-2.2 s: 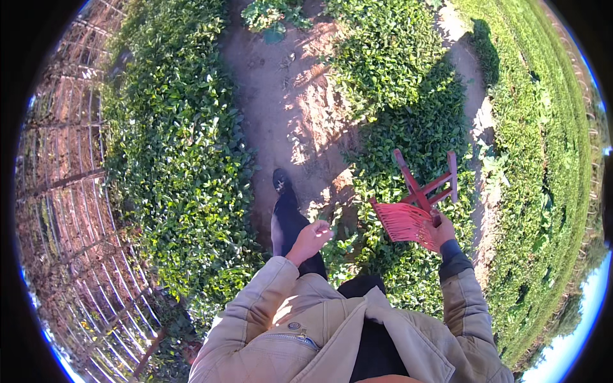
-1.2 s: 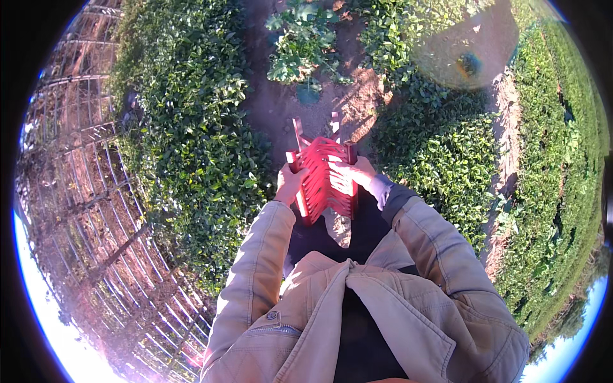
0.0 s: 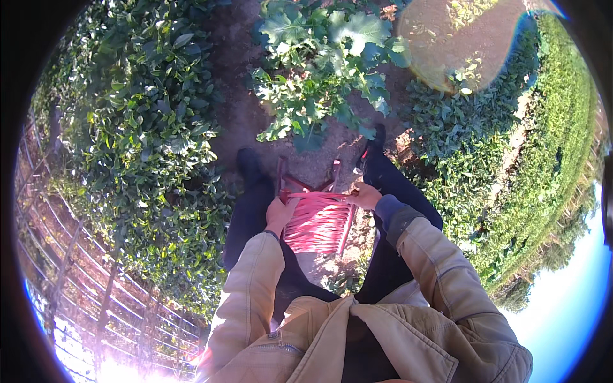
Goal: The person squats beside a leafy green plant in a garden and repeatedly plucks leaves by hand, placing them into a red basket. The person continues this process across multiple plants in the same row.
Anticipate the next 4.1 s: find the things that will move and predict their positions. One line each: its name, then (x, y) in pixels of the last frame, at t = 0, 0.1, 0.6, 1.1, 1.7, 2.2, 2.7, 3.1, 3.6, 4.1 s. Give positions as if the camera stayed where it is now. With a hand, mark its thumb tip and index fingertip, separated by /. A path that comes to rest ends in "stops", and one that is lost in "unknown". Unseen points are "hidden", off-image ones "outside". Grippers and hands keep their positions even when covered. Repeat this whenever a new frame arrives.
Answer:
red folding stool with woven seat: (316, 213) (318, 217) (326, 236) (327, 229) hidden hidden hidden hidden (296, 197) (296, 197)
left hand: (298, 202)/(285, 202) (300, 205)/(288, 211) (298, 232)/(294, 229) (298, 220)/(297, 218) (301, 145)/(296, 146) (275, 172)/(320, 131) (223, 96)/(233, 97) (261, 86)/(264, 77) (294, 58)/(300, 55) (282, 56)/(282, 55)
right hand: (348, 202)/(356, 194) (347, 207)/(355, 201) (357, 224)/(357, 219) (358, 218)/(358, 213) (319, 182)/(314, 169) (306, 225)/(304, 231) (343, 161)/(346, 143) (342, 97)/(339, 83) (362, 25)/(370, 17) (299, 72)/(296, 64)

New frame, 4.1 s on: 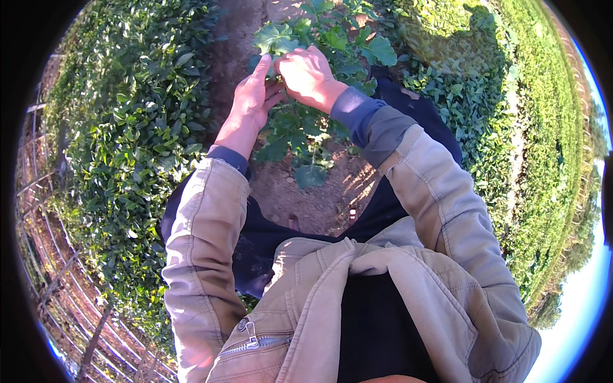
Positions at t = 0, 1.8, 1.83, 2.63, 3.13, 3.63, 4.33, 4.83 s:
left hand: (269, 59)/(271, 67) (275, 125)/(253, 116) (279, 131)/(256, 118) (270, 150)/(265, 138) (279, 151)/(269, 136) (268, 147)/(264, 139) (281, 109)/(282, 124) (274, 124)/(273, 129)
right hand: (288, 78)/(284, 71) (346, 26)/(348, 16) (347, 25)/(351, 13) (363, 92)/(382, 76) (340, 131)/(336, 124) (376, 89)/(388, 79) (307, 119)/(310, 109) (340, 104)/(337, 98)

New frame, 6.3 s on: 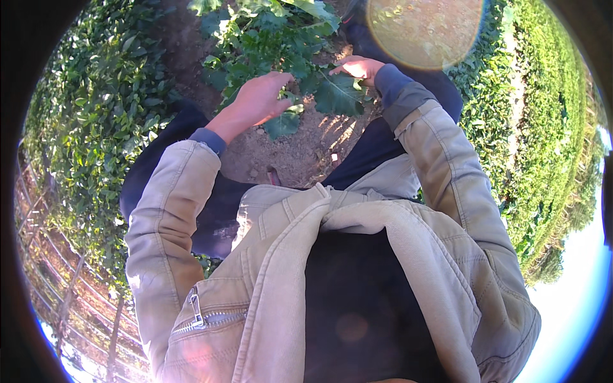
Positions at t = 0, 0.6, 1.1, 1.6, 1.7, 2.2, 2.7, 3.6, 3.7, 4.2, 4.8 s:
left hand: (290, 103)/(292, 79) (315, 98)/(307, 65) (254, 51)/(251, 51) (268, 99)/(262, 92) (267, 98)/(260, 91) (276, 95)/(268, 89) (282, 108)/(279, 103) (255, 78)/(260, 81) (260, 81)/(260, 79) (284, 85)/(267, 62) (309, 132)/(309, 112)
right hand: (341, 76)/(330, 69) (314, 62)/(307, 69) (323, 101)/(328, 103) (297, 127)/(301, 108) (291, 116)/(301, 95) (289, 103)/(292, 103) (288, 93)/(286, 95) (289, 48)/(301, 35) (292, 40)/(302, 31) (286, 78)/(295, 75) (326, 56)/(330, 50)

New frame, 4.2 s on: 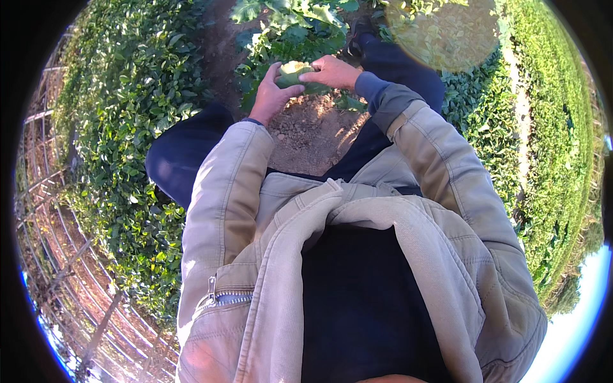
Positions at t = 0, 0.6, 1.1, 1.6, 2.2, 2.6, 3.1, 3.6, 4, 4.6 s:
left hand: (301, 87)/(287, 69) (321, 131)/(322, 114) (326, 121)/(325, 106) (349, 91)/(333, 64) (336, 87)/(316, 56) (304, 61)/(301, 62) (273, 51)/(274, 60) (270, 55)/(275, 62) (277, 57)/(284, 62) (310, 72)/(302, 69)
right hand: (302, 79)/(310, 80) (338, 74)/(342, 69) (348, 81)/(346, 73) (336, 65)/(336, 69) (323, 57)/(331, 67) (318, 50)/(320, 65) (321, 73)/(321, 70) (321, 74)/(321, 74) (318, 100)/(315, 95) (338, 80)/(334, 74)

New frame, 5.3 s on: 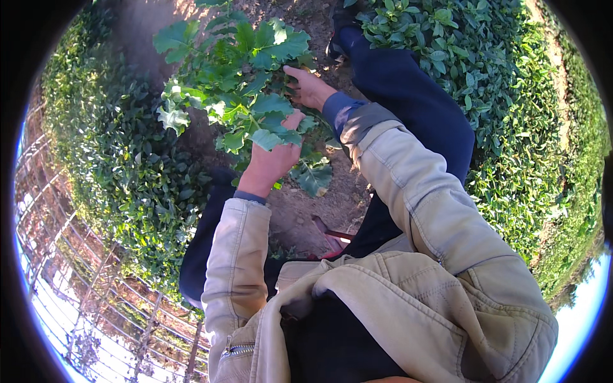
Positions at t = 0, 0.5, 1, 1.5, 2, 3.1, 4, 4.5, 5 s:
left hand: (302, 137)/(306, 113) (308, 92)/(307, 88) (312, 36)/(312, 32) (316, 49)/(322, 34) (282, 140)/(299, 128) (297, 159)/(293, 140) (248, 168)/(244, 158) (242, 163)/(244, 157) (200, 154)/(201, 137)
right hand: (287, 65)/(285, 72) (315, 62)/(313, 57) (319, 65)/(319, 62) (308, 72)/(312, 59) (347, 71)/(345, 66) (357, 79)/(341, 84) (219, 124)/(212, 121) (235, 106)/(234, 102) (181, 106)/(182, 98)

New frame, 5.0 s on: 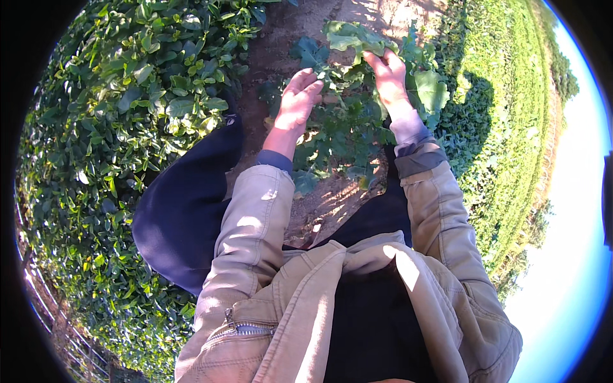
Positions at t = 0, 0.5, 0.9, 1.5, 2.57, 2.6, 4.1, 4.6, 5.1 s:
left hand: (321, 82)/(312, 71) (341, 92)/(335, 83) (281, 100)/(280, 100) (267, 115)/(270, 120) (322, 129)/(327, 99) (309, 122)/(308, 95) (297, 117)/(298, 118) (307, 125)/(311, 128) (320, 115)/(325, 117)
right hand: (367, 54)/(366, 51) (416, 69)/(412, 64) (415, 68)/(410, 62) (289, 108)/(295, 92) (385, 115)/(385, 110) (388, 117)/(389, 111) (382, 87)/(379, 83) (373, 94)/(363, 88) (360, 188)/(358, 181)

